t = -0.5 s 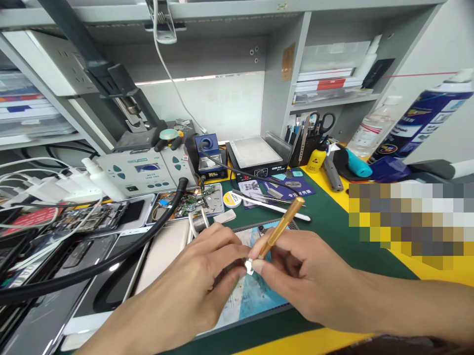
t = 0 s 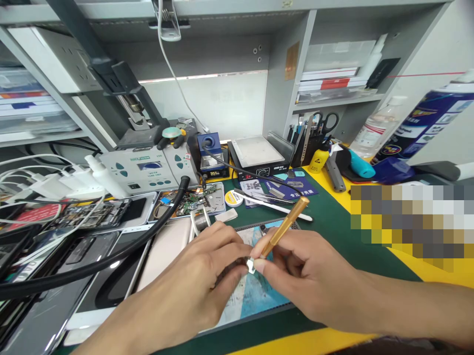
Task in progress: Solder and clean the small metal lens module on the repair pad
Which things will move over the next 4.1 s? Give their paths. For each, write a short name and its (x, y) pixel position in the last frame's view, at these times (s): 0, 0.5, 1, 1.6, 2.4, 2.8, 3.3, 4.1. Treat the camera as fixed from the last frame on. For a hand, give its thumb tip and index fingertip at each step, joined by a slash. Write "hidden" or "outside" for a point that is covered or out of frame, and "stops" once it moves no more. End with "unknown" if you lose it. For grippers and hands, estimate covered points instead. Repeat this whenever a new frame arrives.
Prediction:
gold-handled precision knife: (284, 229) (283, 228) (296, 225) (306, 238) (304, 240) (300, 238) (296, 238) (296, 236)
left hand: (242, 269)/(266, 264) (242, 269)/(265, 265) (242, 266)/(265, 263) (241, 270)/(252, 261) (242, 267)/(252, 262) (242, 268)/(255, 261) (244, 269)/(260, 258) (240, 270)/(258, 258)
right hand: (259, 262)/(251, 263) (259, 263)/(251, 263) (261, 261)/(263, 263) (264, 269)/(270, 264) (265, 266)/(268, 268) stops

